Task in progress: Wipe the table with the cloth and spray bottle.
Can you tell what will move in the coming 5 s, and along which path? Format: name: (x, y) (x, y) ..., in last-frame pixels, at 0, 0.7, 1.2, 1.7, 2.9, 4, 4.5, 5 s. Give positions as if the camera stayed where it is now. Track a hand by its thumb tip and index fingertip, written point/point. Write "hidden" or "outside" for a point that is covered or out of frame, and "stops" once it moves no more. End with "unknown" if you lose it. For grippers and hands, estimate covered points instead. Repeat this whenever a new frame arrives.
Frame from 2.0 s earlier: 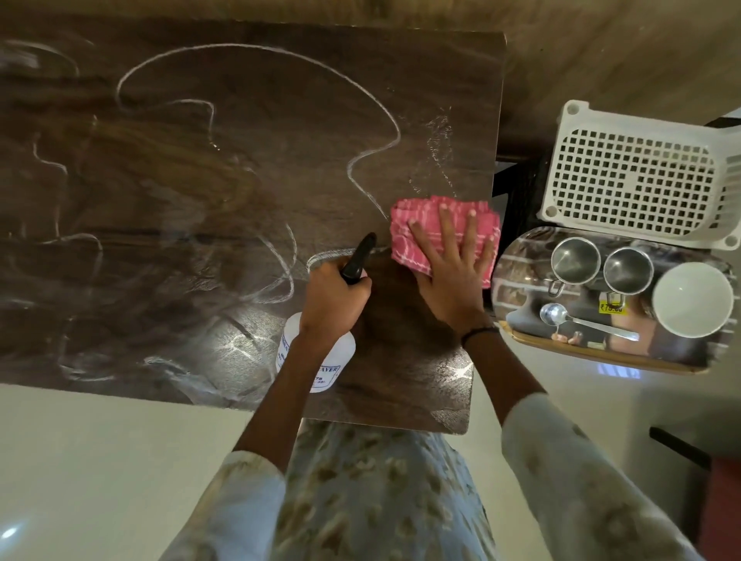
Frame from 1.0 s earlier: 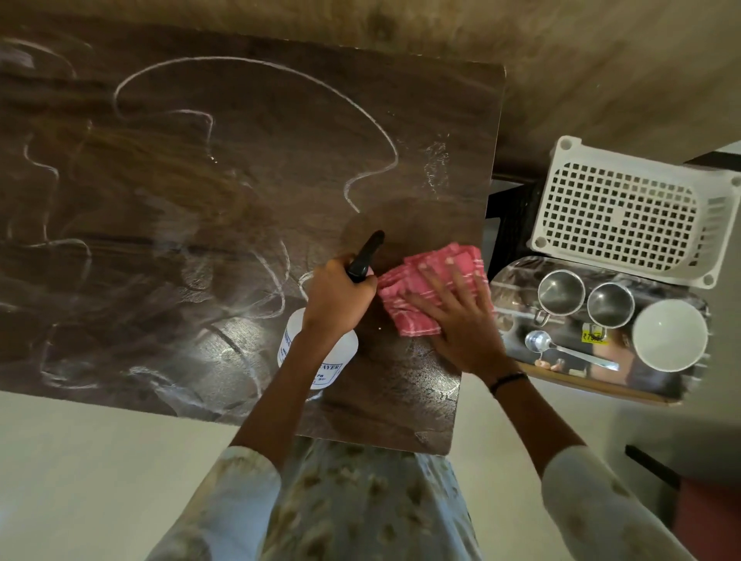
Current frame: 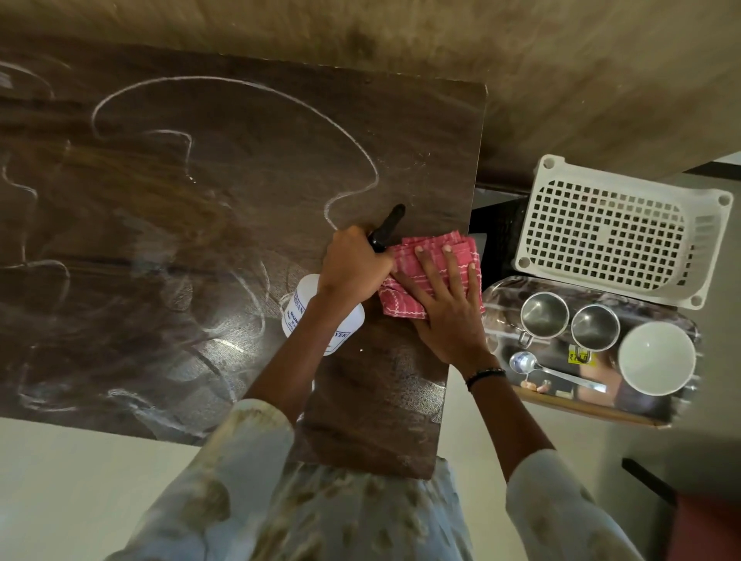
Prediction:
pink checked cloth: (430, 275) (390, 232) (395, 172) (442, 156) (448, 142) (404, 148) (412, 165) (382, 108)
white spray bottle with black nozzle: (333, 291) (296, 288) (305, 273) (313, 258) (309, 218) (275, 236) (260, 208) (215, 194)
left hand: (388, 249)/(385, 255) (331, 237)/(325, 246) (341, 217)/(339, 226) (354, 198)/(353, 204) (361, 162)/(354, 157) (316, 177)/(317, 176) (300, 156)/(299, 156) (259, 146)/(255, 144)
right hand: (405, 306)/(402, 266) (374, 268)/(357, 227) (368, 207)/(364, 163) (407, 183)/(414, 139) (421, 172)/(425, 131) (379, 184)/(374, 139) (386, 201)/(386, 157) (344, 134)/(355, 92)

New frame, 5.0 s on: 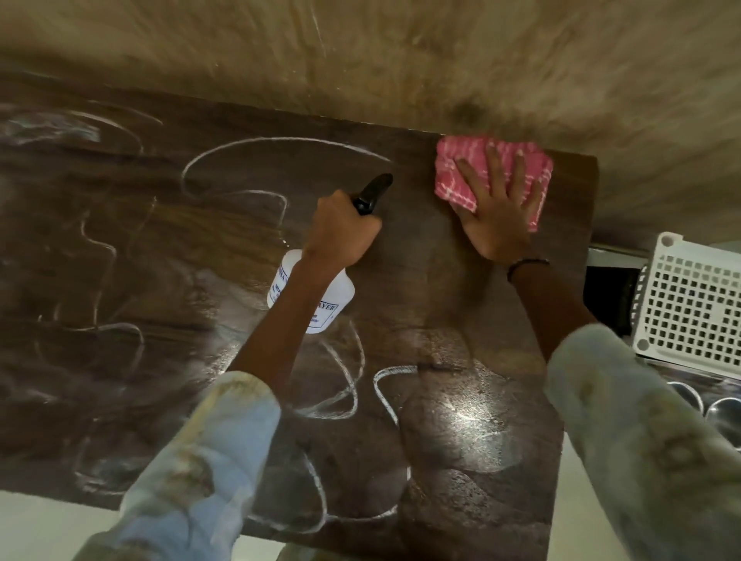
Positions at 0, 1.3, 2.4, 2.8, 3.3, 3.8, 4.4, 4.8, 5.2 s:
pink checked cloth: (493, 179) (448, 190) (445, 247) (376, 288) (388, 249) (416, 274) (381, 290) (419, 346) (346, 348)
white spray bottle with black nozzle: (322, 266) (315, 352) (280, 394) (276, 405) (282, 445) (299, 470) (266, 479) (249, 493) (253, 515)
left hand: (377, 220)/(366, 214) (369, 307)/(370, 307) (328, 335)/(324, 351) (327, 347)/(322, 359) (339, 394)/(333, 411) (353, 425)/(350, 434) (315, 417)/(312, 438) (307, 427)/(302, 443) (309, 451)/(302, 471)
right hand: (449, 202)/(462, 161) (416, 222)/(418, 179) (429, 285)/(414, 241) (362, 330)/(344, 289) (361, 286)/(354, 240) (401, 315)/(385, 272) (354, 326)/(349, 280) (404, 383)/(386, 342) (331, 387)/(313, 348)

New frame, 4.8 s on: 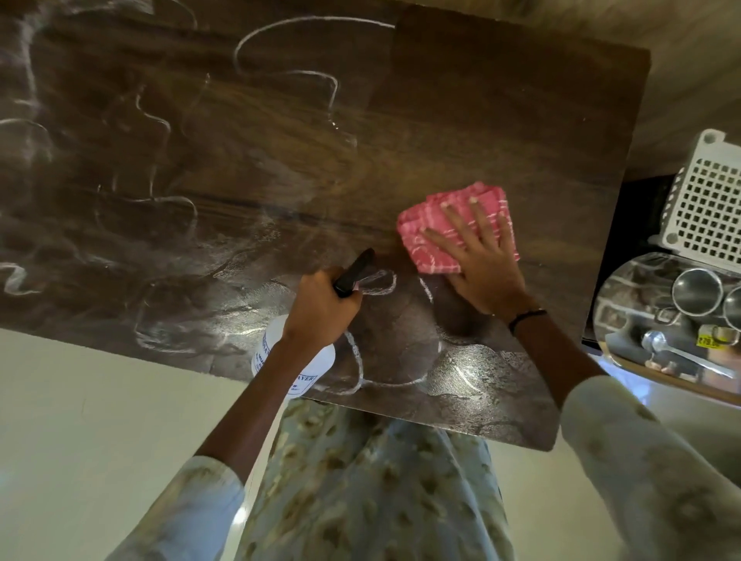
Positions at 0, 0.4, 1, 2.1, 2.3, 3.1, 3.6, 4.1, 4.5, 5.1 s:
pink checked cloth: (459, 229) (388, 229) (441, 218) (438, 302) (441, 261) (430, 273) (436, 287) (386, 355) (427, 328) (416, 368)
white spray bottle with black nozzle: (304, 334) (306, 355) (341, 394) (311, 417) (306, 432) (315, 457) (312, 466) (288, 467) (269, 465) (240, 474)
left hand: (356, 285)/(353, 296) (356, 308)/(351, 322) (395, 358)/(387, 365) (358, 367)/(354, 378) (357, 377)/(353, 395) (372, 421)/(370, 430) (365, 430)/(367, 433) (337, 419)/(333, 433) (321, 418)/(317, 435) (295, 429)/(291, 439)
right hand: (440, 267)/(428, 223) (372, 268)/(358, 226) (414, 251)/(410, 209) (431, 338)/(406, 303) (414, 291)/(410, 248) (402, 304)/(400, 262) (414, 323)/(406, 281) (375, 388)/(354, 356) (395, 352)/(399, 311) (381, 388)/(391, 348)

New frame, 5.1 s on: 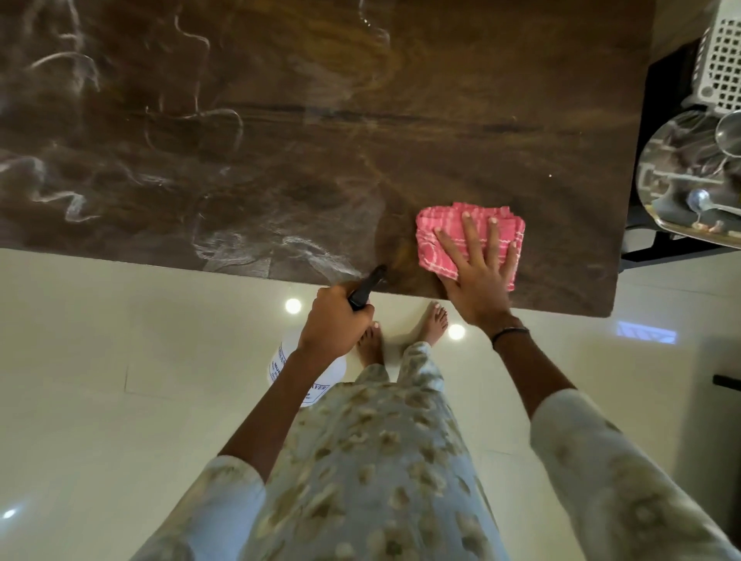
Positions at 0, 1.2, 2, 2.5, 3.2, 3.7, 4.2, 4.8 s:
pink checked cloth: (470, 244) (406, 254) (329, 249) (407, 245) (373, 182) (397, 192) (365, 200) (387, 168)
white spray bottle with black nozzle: (317, 345) (278, 358) (251, 319) (289, 267) (248, 256) (238, 227) (247, 189) (271, 173)
left hand: (364, 301)/(362, 309) (311, 307)/(307, 320) (289, 270)/(284, 280) (343, 226)/(342, 232) (292, 214)/(286, 225) (281, 177)/(273, 195) (292, 140)/(282, 159) (329, 138)/(320, 143)
right hand: (437, 270)/(443, 231) (385, 285)/(378, 238) (317, 286)/(299, 251) (396, 278)/(381, 236) (358, 216)/(344, 167) (385, 226)/(371, 182) (367, 237)/(335, 199) (373, 205)/(358, 154)

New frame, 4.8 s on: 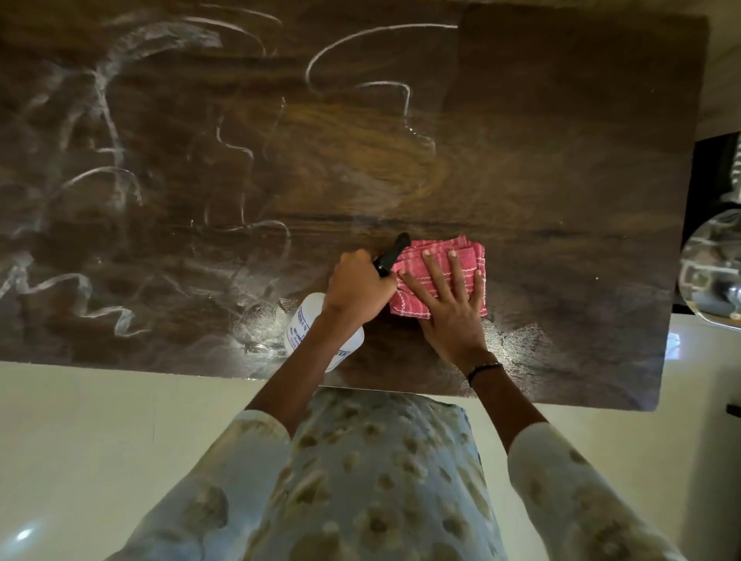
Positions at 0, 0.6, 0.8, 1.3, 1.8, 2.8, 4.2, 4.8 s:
pink checked cloth: (437, 278) (427, 210) (377, 223) (418, 189) (462, 199) (425, 127) (467, 130) (470, 51)
white spray bottle with black nozzle: (336, 312) (299, 297) (298, 286) (302, 263) (331, 226) (307, 196) (353, 137) (323, 135)
left hand: (390, 271)/(383, 282) (348, 248)/(340, 262) (342, 241)/(337, 253) (351, 217)/(343, 232) (388, 187)/(381, 192) (357, 154)/(354, 161) (407, 92)/(404, 94) (370, 88)/(368, 89)
right hand: (422, 310)/(409, 267) (396, 235)/(399, 189) (365, 260)/(348, 218) (396, 222)/(391, 172) (440, 231)/(439, 188) (387, 152)/(400, 110) (441, 166)/(444, 116) (436, 83)/(444, 35)

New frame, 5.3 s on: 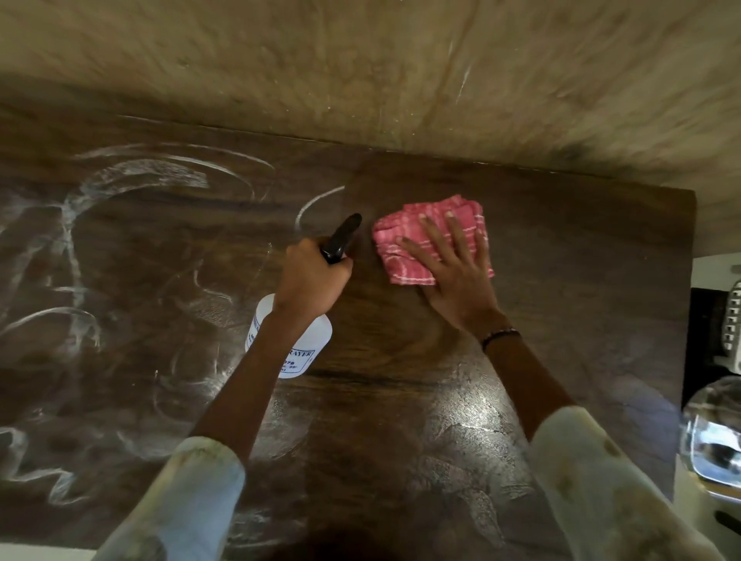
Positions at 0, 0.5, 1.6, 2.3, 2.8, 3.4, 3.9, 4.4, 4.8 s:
pink checked cloth: (433, 242) (384, 191) (313, 168) (313, 169) (367, 231) (354, 231) (312, 309) (274, 293) (303, 304)
white spray bottle with black nozzle: (298, 309) (265, 318) (198, 309) (175, 328) (198, 372) (179, 395) (161, 430) (161, 454) (176, 479)
left hand: (347, 256)/(348, 267) (316, 261)/(309, 267) (249, 251)/(242, 254) (226, 271)/(224, 279) (255, 317)/(250, 324) (230, 340)/(225, 354) (215, 365)/(203, 386) (216, 387)/(215, 396) (231, 415)/(226, 432)
right hand: (413, 277)/(404, 233) (358, 222)/(356, 178) (284, 202)/(281, 151) (282, 201)/(279, 152) (331, 257)/(342, 214) (322, 256)/(324, 210) (317, 345)/(280, 313) (257, 331)/(241, 289) (304, 338)/(282, 309)

